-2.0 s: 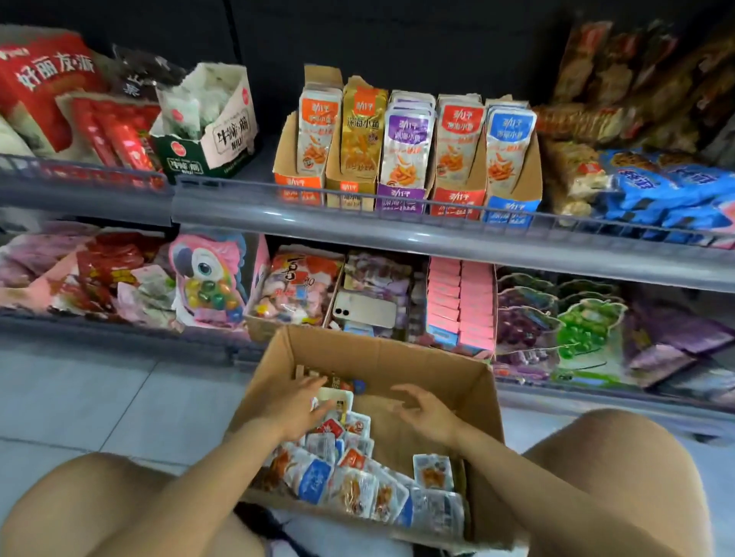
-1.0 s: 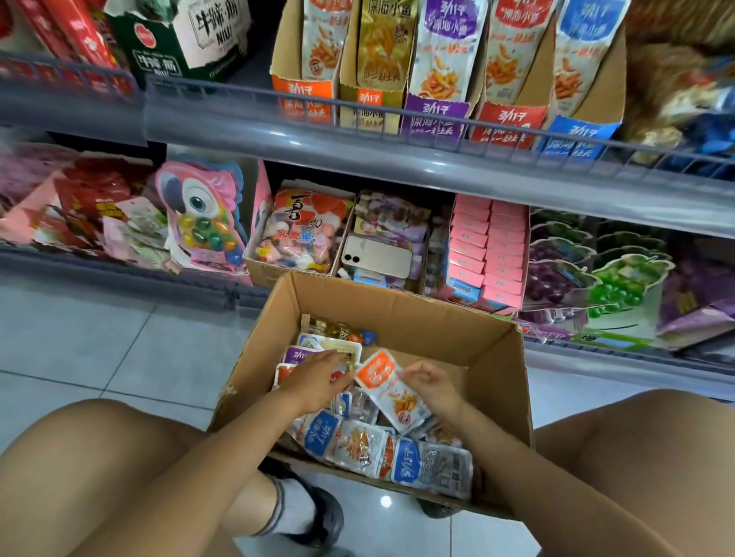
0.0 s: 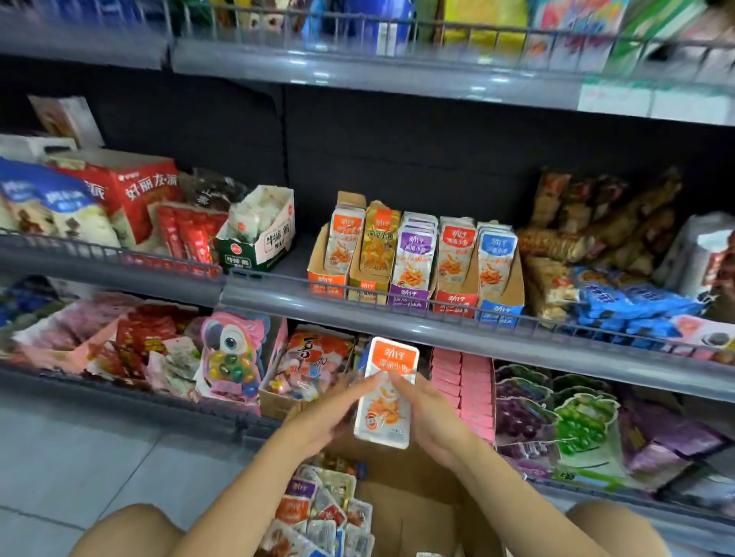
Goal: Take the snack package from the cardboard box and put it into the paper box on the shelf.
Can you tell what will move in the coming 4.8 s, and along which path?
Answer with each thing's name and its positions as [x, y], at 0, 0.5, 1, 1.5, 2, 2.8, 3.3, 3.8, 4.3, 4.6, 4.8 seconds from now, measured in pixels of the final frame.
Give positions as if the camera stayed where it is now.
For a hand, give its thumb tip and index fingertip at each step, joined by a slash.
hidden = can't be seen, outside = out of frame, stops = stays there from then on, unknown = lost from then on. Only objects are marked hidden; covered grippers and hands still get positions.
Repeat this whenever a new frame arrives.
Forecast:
orange-topped snack packet: [387, 392] [400, 332] [387, 279] [457, 223] [340, 217] [340, 235] [339, 246] [338, 256] stops
blue-topped snack packet: [367, 411] [358, 346] [331, 282] [358, 248] [280, 248] [287, 253] [353, 238] [501, 249] [502, 260] stops
left hand: [388, 371]/[380, 372] [388, 360]/[386, 338] [353, 285]/[354, 277] [372, 250]/[364, 232] [290, 248]/[288, 245] [291, 258]/[290, 250] [351, 247]/[354, 239] [495, 259]/[493, 253] [491, 284]/[487, 257] [488, 285]/[483, 256] [492, 280]/[483, 250]
right hand: [390, 377]/[382, 375] [401, 314]/[418, 284] [395, 266]/[402, 242] [464, 214]/[474, 193] [342, 204]/[347, 186] [342, 235]/[346, 196] [361, 217]/[364, 206] [512, 240]/[511, 221] [511, 248]/[510, 231] [501, 258]/[498, 236] [504, 255]/[508, 230]

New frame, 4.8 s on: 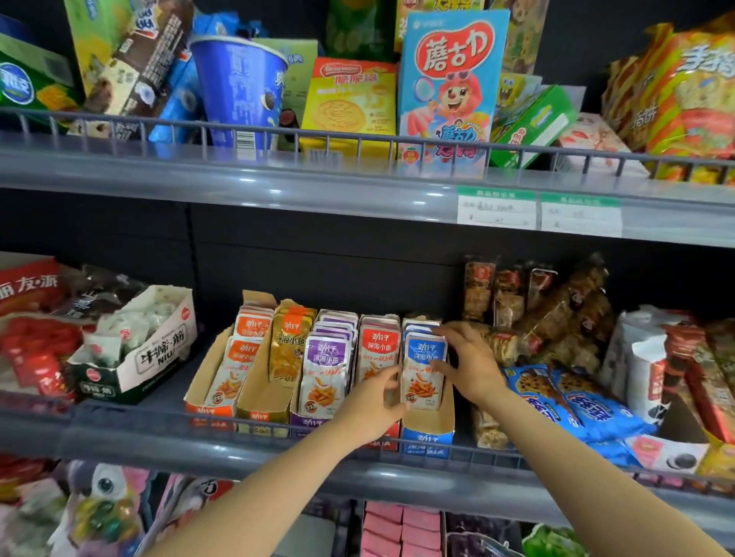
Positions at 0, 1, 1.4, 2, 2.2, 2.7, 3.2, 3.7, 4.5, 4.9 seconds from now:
left hand: [413, 400]/[403, 357] outside outside outside outside outside outside outside outside outside
right hand: [431, 360]/[434, 328] outside outside outside outside outside outside outside outside outside

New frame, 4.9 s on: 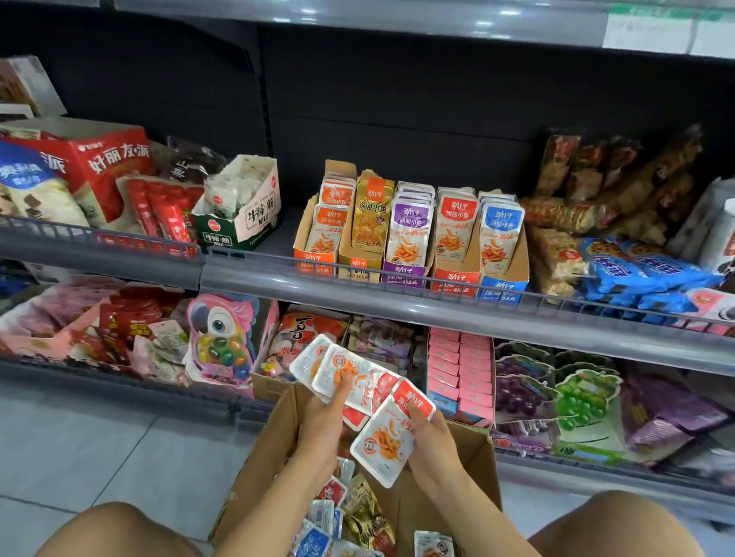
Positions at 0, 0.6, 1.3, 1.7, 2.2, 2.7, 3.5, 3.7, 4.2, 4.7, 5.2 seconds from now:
bunch of red-topped snack packets: [364, 402] [401, 396] [398, 382] [412, 358] [424, 297] [487, 211] [453, 238] [453, 237] [454, 231] stops
left hand: [356, 373]/[358, 373] [349, 364]/[381, 380] [391, 365]/[386, 350] [417, 352]/[409, 331] [444, 296]/[428, 268] [455, 234]/[450, 208] [448, 268]/[446, 271] [450, 268]/[453, 264] [414, 339]/[416, 310] [351, 505]/[346, 491] outside/[351, 545]
right hand: [406, 404]/[401, 401] [431, 371]/[427, 369] [424, 351]/[424, 349] [424, 314]/[434, 286] [439, 261]/[429, 239] [495, 205]/[508, 171] [451, 233]/[450, 188] [453, 228]/[456, 181] [455, 315]/[450, 276] [386, 510]/[386, 488] outside

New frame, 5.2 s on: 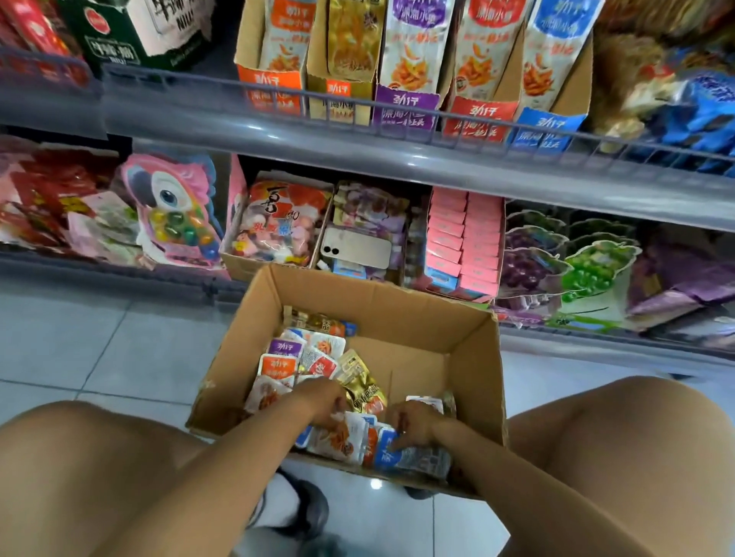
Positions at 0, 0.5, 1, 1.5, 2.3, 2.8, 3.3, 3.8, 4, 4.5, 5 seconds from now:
blue-topped snack packet: [411, 455] [405, 395] [382, 355] [391, 338] [422, 273] [520, 172] [590, 76] [561, 39] [556, 53] stops
pair of purple-topped snack packets: [338, 438] [334, 368] [352, 341] [365, 313] [371, 218] [448, 179] [508, 82] [479, 65] [474, 72] [465, 7] [410, 68]
left hand: [339, 425]/[344, 411] [333, 350]/[328, 349] [349, 312]/[362, 315] [393, 276]/[411, 293] [404, 236]/[400, 219] [485, 183]/[466, 176] [536, 116]/[526, 85] [504, 66]/[501, 60] [497, 73]/[492, 64] [480, 16]/outside [378, 34]/[378, 87]
right hand: [391, 446]/[395, 431] [402, 367]/[400, 371] [372, 306]/[369, 314] [387, 266]/[369, 274] [409, 209]/[410, 196] [518, 145]/[532, 98] [592, 49]/[602, 7] [559, 25]/outside [552, 42]/outside [491, 41]/[497, 51] [435, 97]/[426, 88]

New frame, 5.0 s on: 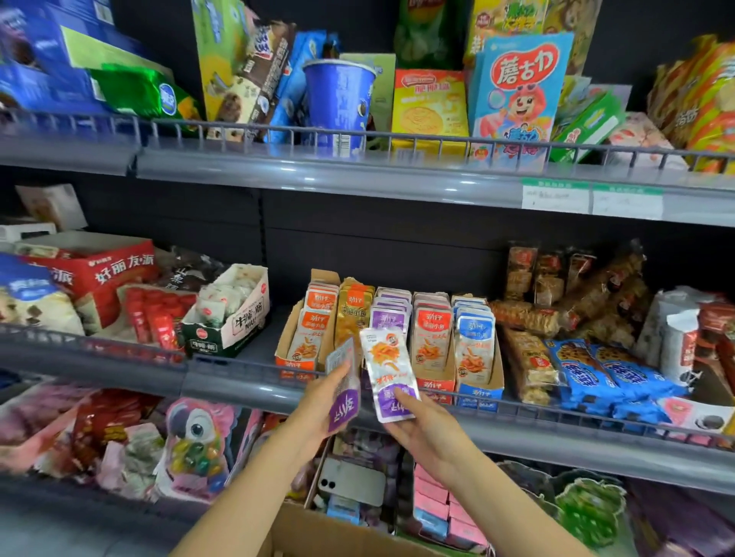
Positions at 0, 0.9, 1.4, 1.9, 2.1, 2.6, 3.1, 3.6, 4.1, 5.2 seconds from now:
pair of purple-topped snack packets: [374, 378] [346, 389] [366, 370] [409, 318] [398, 325] [386, 346] [386, 340] stops
left hand: [357, 361]/[359, 380] [333, 361]/[348, 367] [333, 359]/[344, 357] [364, 329]/[362, 320] [377, 351]/[372, 327] [376, 361]/[372, 334] [347, 427]/[342, 393] outside outside outside
right hand: [390, 393]/[385, 387] [357, 396]/[351, 386] [384, 371]/[380, 369] [413, 317]/[427, 291] [402, 322]/[398, 287] [386, 341]/[386, 304] [386, 411]/[383, 373] outside outside outside

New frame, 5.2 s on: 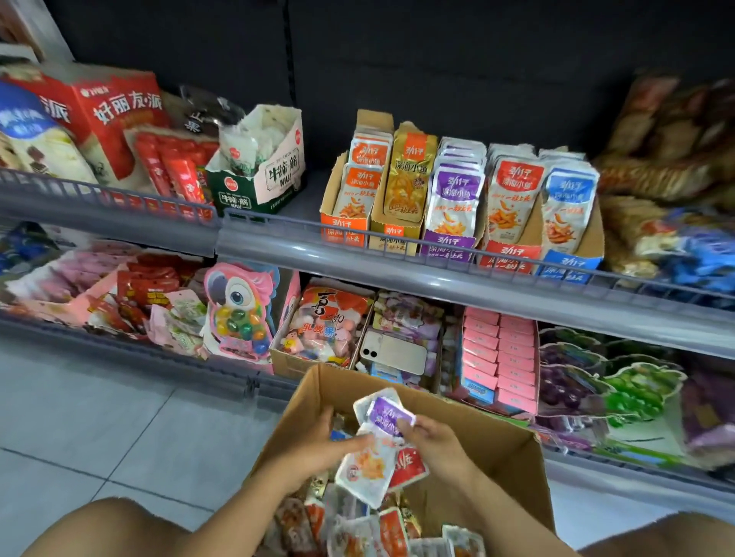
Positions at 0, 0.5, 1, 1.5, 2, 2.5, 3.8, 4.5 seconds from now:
purple-topped snack packet: [376, 451] [425, 348] [457, 250] [481, 171] [453, 200] stops
red-topped snack packet: [401, 454] [395, 307] [397, 239] [379, 228] [397, 216] [452, 178] [524, 185] [511, 209]
left hand: [381, 434]/[346, 410] [426, 345]/[423, 329] [432, 258]/[424, 239] [393, 217]/[387, 210] [432, 202]/[397, 196] [470, 156]/[481, 179] [504, 231]/[497, 232] [502, 240]/[508, 228]
right hand: [395, 429]/[393, 437] [439, 323]/[441, 305] [480, 229]/[476, 209] [493, 149]/[501, 125] [465, 185]/[484, 152] [468, 208]/[446, 220] [526, 167]/[528, 151] [527, 181]/[530, 150]

